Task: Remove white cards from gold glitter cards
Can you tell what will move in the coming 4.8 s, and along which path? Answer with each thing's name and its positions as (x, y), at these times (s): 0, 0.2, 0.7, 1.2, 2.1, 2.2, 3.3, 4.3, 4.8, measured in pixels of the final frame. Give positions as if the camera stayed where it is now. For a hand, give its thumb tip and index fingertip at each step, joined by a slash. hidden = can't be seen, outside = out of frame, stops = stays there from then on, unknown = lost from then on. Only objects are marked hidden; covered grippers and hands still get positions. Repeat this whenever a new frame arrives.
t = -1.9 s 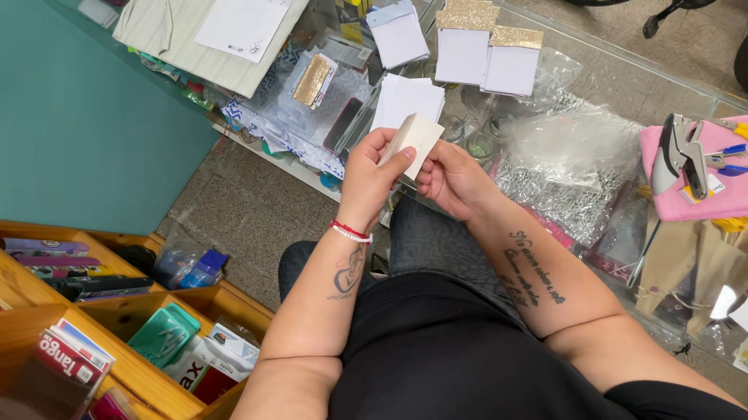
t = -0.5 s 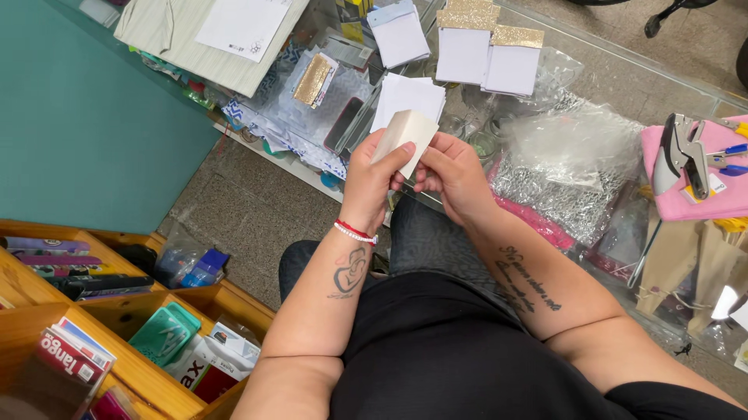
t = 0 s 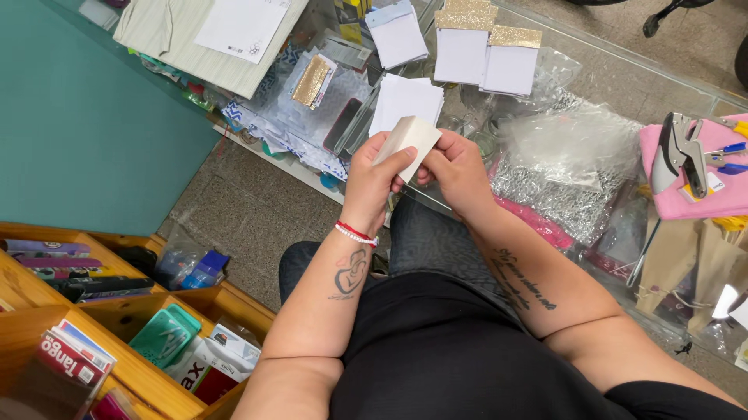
folded gold glitter card: (410, 144) (413, 141) (385, 127) (314, 83) stops
card with pale blue flap: (392, 18) (392, 18) (392, 18) (392, 18) (392, 18) (396, 12) (424, 68) (415, 112) (415, 144)
small bunch of white cards: (400, 42) (400, 42) (400, 42) (400, 42) (400, 42) (406, 34) (460, 84) (422, 126) (425, 127)
left hand: (413, 150)/(409, 143) (415, 149)/(413, 142) (384, 135)/(385, 127) (301, 77)/(306, 66) (385, 40)/(372, 10) (398, 42)/(372, 3) (423, 83)/(415, 72) (390, 89)/(427, 82) (395, 94)/(432, 97)
right hand: (417, 148)/(417, 152) (417, 146)/(415, 156) (469, 134)/(469, 135) (460, 119)/(455, 115) (452, 124)/(447, 122) (453, 123)/(448, 122) (467, 115)/(463, 100) (428, 160)/(427, 138) (440, 157)/(439, 136)

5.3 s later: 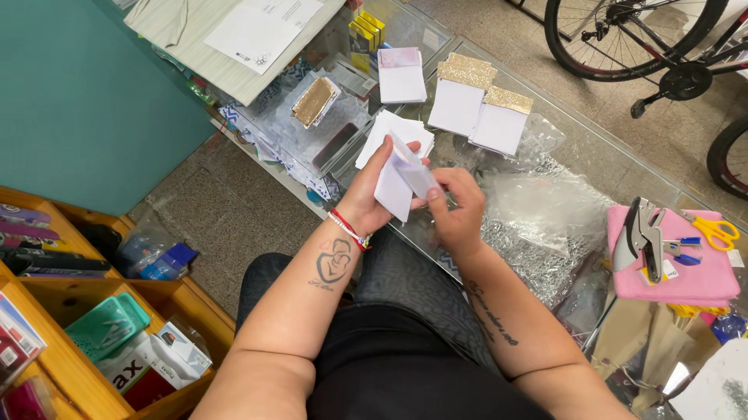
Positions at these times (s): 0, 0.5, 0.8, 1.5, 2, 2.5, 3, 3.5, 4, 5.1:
card with pale blue flap: (393, 189) (407, 205) (406, 213) (403, 217) (403, 217) (405, 216) (403, 218) (407, 218) (422, 165) (421, 181)
small bunch of white cards: (413, 169) (435, 190) (443, 185) (449, 177) (453, 172) (454, 169) (458, 167) (462, 158) (479, 152) (470, 166)
left hand: (388, 136)/(419, 146) (416, 150)/(436, 161) (428, 179)/(429, 185) (423, 190)/(422, 193) (424, 189)/(422, 194) (423, 184)/(420, 191) (421, 190)/(420, 194) (425, 191)/(421, 196) (413, 163)/(419, 155) (412, 183)/(410, 183)
right hand: (430, 187)/(425, 176) (426, 181)/(432, 153) (422, 177)/(419, 165) (427, 178)/(430, 192) (430, 176)/(431, 178) (429, 172)/(428, 172) (425, 176)/(434, 169) (432, 167)/(440, 158) (461, 157)/(458, 171) (441, 166)/(455, 149)

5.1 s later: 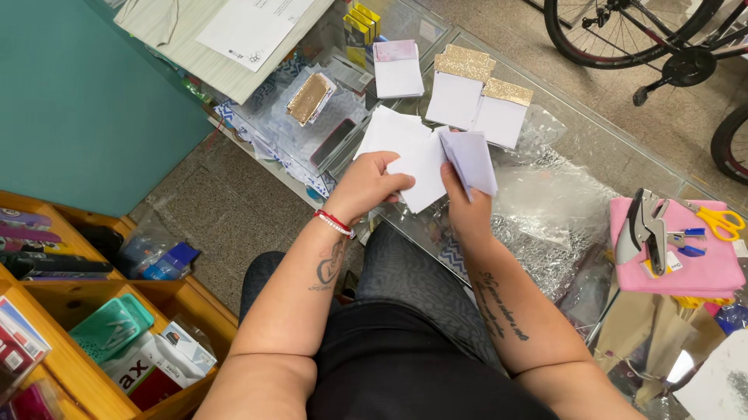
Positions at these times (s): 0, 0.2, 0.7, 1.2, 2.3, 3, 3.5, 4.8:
card with pale blue flap: (421, 177) (414, 192) (395, 219) (401, 215) (422, 169) (411, 165) (416, 163) (410, 160)
small bunch of white cards: (470, 161) (461, 164) (427, 189) (450, 169) (488, 151) (458, 158) stops
left hand: (411, 180)/(409, 180) (419, 181)/(413, 184) (411, 183)/(403, 194) (419, 187)/(417, 196) (404, 169)/(399, 182) (403, 157)/(405, 165) (407, 153)/(405, 169) (404, 163)/(401, 169)
right hand: (440, 163)/(455, 144) (437, 167)/(445, 141) (406, 187)/(406, 172) (419, 176)/(424, 173) (461, 150)/(473, 152) (413, 187)/(420, 155) (414, 195)/(426, 157) (410, 186)/(424, 149)

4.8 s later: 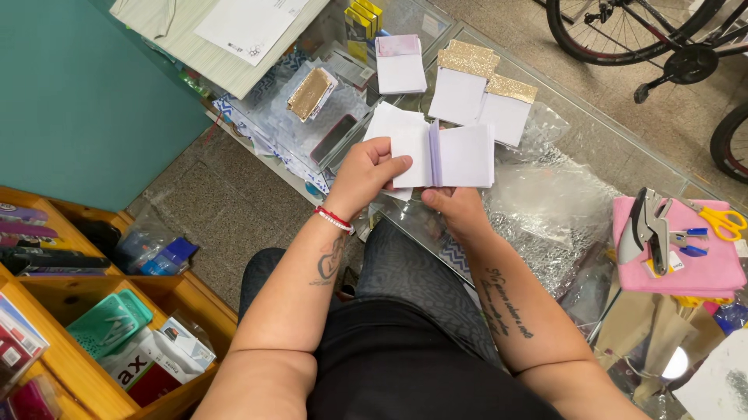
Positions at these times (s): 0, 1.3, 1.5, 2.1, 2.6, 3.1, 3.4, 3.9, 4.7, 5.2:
card with pale blue flap: (413, 157) (405, 211) (405, 212) (405, 213) (405, 209) (403, 207) (415, 195) (460, 167) (458, 161) (466, 154)
small bunch of white cards: (465, 156) (452, 171) (458, 165) (449, 169) (446, 171) (459, 161) (455, 173) (424, 157) (412, 139) (394, 131)
left hand: (406, 160)/(403, 166) (423, 181)/(424, 189) (423, 181)/(423, 188) (423, 178)/(418, 185) (427, 178)/(420, 180) (426, 181)/(417, 186) (405, 139)/(405, 156) (407, 147)/(408, 148) (396, 134)/(395, 113) (459, 190)/(468, 151)
right hand: (413, 183)/(427, 146) (423, 178)/(427, 171) (429, 174)/(434, 166) (425, 176)/(422, 175) (431, 178)/(425, 180) (422, 175)/(434, 164) (441, 167)/(437, 150) (455, 160)/(471, 128) (488, 158)/(506, 129) (482, 156)/(484, 133)

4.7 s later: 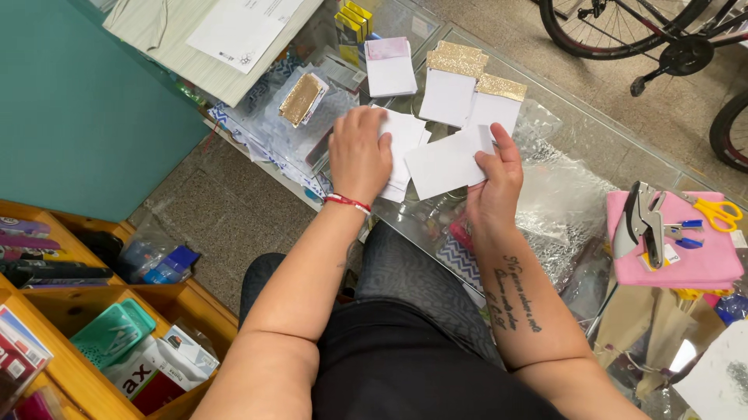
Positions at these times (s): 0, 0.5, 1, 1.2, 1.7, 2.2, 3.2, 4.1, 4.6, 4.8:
card with pale blue flap: (450, 162) (457, 155) (456, 154) (457, 153) (457, 151) (446, 135) (434, 171) (426, 166) (394, 132) (395, 123)
small bunch of white cards: (401, 142) (381, 136) (381, 136) (381, 136) (381, 136) (381, 136) (381, 136) (381, 136) hidden hidden
left hand: (386, 138)/(384, 117) (451, 191)/(457, 152) (449, 189)/(457, 153) (450, 190)/(458, 154) (456, 190)/(455, 147) (439, 157)/(439, 142) (433, 161)/(432, 159) (423, 159)/(418, 162) (385, 122)/(378, 122) (386, 118)/(376, 117)
right hand: (479, 158)/(496, 129) (473, 157)/(475, 133) (466, 156)/(470, 139) (463, 156)/(471, 138) (491, 150)/(472, 136) (460, 163)/(462, 136) (440, 160)/(443, 156) (443, 170)/(448, 175) (435, 184)/(431, 174) (401, 196)/(398, 175)

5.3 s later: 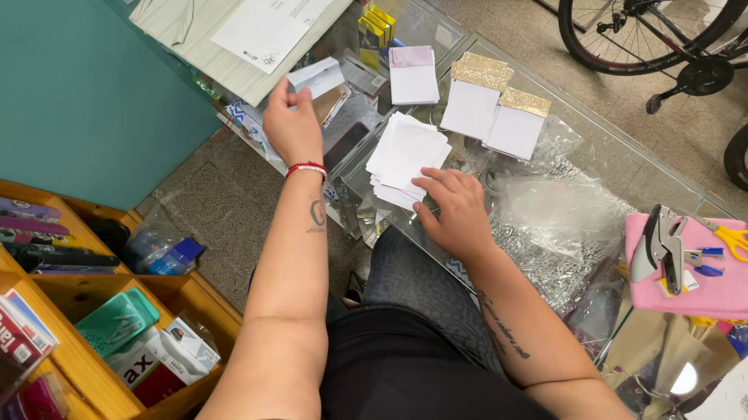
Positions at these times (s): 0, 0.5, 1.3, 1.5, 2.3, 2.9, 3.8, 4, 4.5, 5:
card with pale blue flap: (316, 79) (325, 96) stops
thick stack of white cards: (408, 156) (408, 156) (411, 166) (409, 166) (406, 170) (406, 172) (348, 194) (349, 203) (402, 172) (395, 173)
left hand: (305, 91)/(289, 77) (310, 103)/(301, 99) (405, 138)/(394, 114) (401, 142)/(388, 115) (399, 155)/(382, 123) (397, 152)/(383, 123) (363, 187)/(345, 190) (376, 197)/(353, 189) (407, 186)/(388, 149) (416, 198)/(382, 141)
right hand: (416, 203)/(414, 183) (418, 203)/(416, 184) (408, 198)/(441, 154) (397, 205)/(441, 150) (459, 189)/(513, 173) (420, 247)/(441, 193) (375, 197)/(391, 162) (377, 204)/(388, 165) (406, 199)/(438, 148) (435, 163)/(436, 129)

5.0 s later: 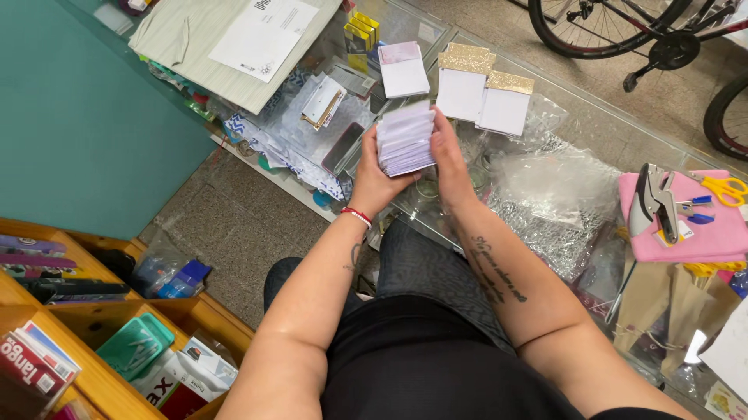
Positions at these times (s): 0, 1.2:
right hand: (437, 136)/(432, 109) (378, 167)/(403, 107)

